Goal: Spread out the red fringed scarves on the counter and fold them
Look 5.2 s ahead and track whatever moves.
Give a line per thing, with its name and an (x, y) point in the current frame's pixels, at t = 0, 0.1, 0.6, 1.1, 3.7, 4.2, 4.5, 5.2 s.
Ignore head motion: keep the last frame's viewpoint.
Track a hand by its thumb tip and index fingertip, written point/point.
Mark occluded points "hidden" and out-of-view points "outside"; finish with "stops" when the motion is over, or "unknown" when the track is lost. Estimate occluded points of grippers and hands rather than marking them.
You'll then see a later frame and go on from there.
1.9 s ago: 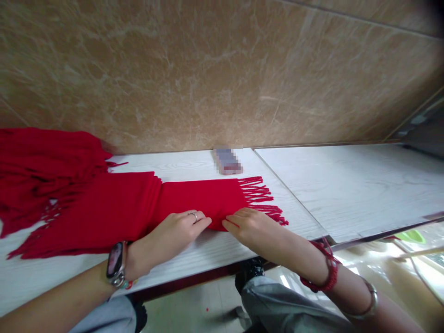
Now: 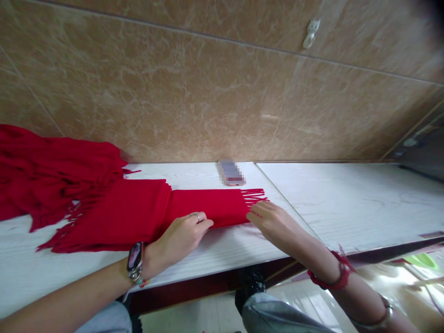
red fringed scarf: (166, 211) (165, 211) (167, 213) (168, 210) (172, 209) (173, 207) stops
left hand: (205, 228)/(211, 230) (203, 229)/(210, 233) (192, 237)/(203, 239) (187, 245)/(210, 249) (218, 230)/(217, 206) stops
right hand: (252, 215)/(253, 226) (251, 218)/(253, 228) (257, 231)/(262, 240) (264, 228)/(261, 236) (260, 193)/(261, 201) (277, 193)/(274, 198) (260, 211)/(257, 220) (281, 211)/(272, 205)

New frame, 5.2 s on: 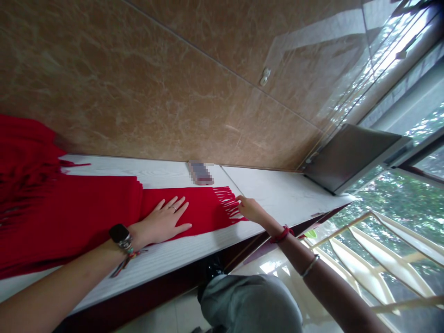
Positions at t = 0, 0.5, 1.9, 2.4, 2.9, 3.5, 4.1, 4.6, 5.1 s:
red fringed scarf: (139, 207) (139, 207) (140, 207) (135, 209) (130, 210) (150, 220) (158, 217) (161, 216) (166, 213)
right hand: (242, 206)/(235, 202) (241, 212)/(235, 214) (243, 216)/(238, 220) (253, 211)/(249, 216) (191, 200)/(190, 188) (190, 205)/(189, 193) (205, 202)/(203, 191) (227, 199)/(222, 189) (235, 195)/(229, 187)

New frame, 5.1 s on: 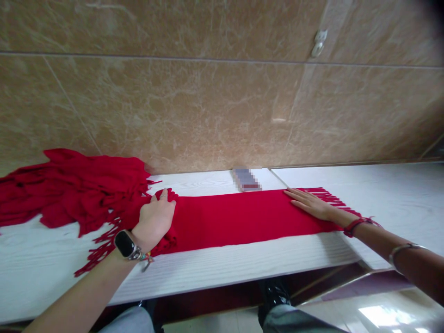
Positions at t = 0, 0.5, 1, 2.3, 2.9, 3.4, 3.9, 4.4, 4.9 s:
red fringed scarf: (215, 220) (226, 219) (230, 217) (226, 215) (228, 220) (238, 215) (227, 213) (228, 222) (202, 226)
left hand: (168, 205)/(178, 205) (221, 222)/(223, 208) (226, 225)/(227, 209) (216, 230)/(216, 210) (223, 237)/(221, 214) (237, 232)/(233, 211) unknown
right hand: (294, 203)/(284, 192) (298, 198)/(287, 189) (298, 194)/(291, 184) (293, 205)/(284, 194) (309, 208)/(301, 196) (351, 211)/(350, 210) (366, 203)/(368, 204) (254, 220)/(247, 202) (220, 234)/(213, 212)

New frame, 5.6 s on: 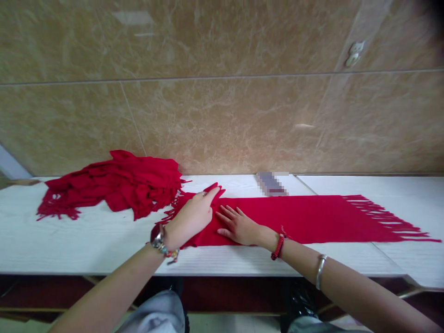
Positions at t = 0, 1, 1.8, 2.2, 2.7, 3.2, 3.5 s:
red fringed scarf: (232, 220) (203, 225) (204, 224) (200, 228) (204, 224) (214, 230) (216, 232)
right hand: (218, 233)/(217, 213) (209, 236)/(213, 216) (275, 205)/(269, 201) (256, 200)/(251, 198) (277, 199)/(274, 200) (274, 201)/(268, 199) (259, 213)/(251, 201)

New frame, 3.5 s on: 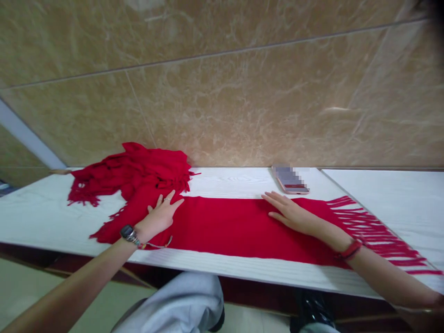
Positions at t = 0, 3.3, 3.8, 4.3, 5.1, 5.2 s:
red fringed scarf: (222, 227) (205, 228) (205, 226) stops
right hand: (270, 211)/(262, 197) (388, 242)/(372, 243) (302, 231)/(293, 231) (318, 247)/(296, 232) (330, 250)/(309, 240) (329, 249)/(309, 239)

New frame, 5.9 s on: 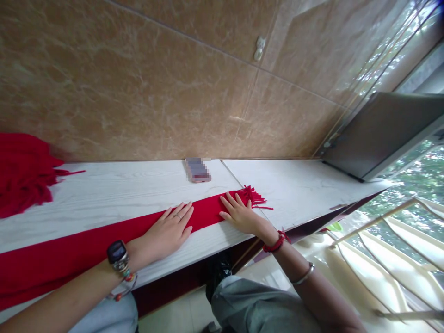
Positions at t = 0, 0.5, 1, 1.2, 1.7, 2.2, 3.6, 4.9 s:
red fringed scarf: (104, 243) (105, 243) (103, 246) (106, 243) (116, 241) (117, 241) (118, 240) (124, 238)
left hand: (189, 228)/(193, 210) (190, 228)/(193, 209) (193, 229)/(194, 210) (196, 234)/(198, 214) (206, 223)/(213, 210) (194, 218)/(211, 205) (209, 221)/(210, 205) (209, 221)/(210, 205)
right hand: (222, 218)/(217, 207) (220, 203)/(220, 189) (240, 201)/(234, 194) (252, 195)/(248, 184) (248, 205)/(237, 207) (248, 203)/(237, 200) (243, 188)/(239, 190) (258, 189)/(254, 189)

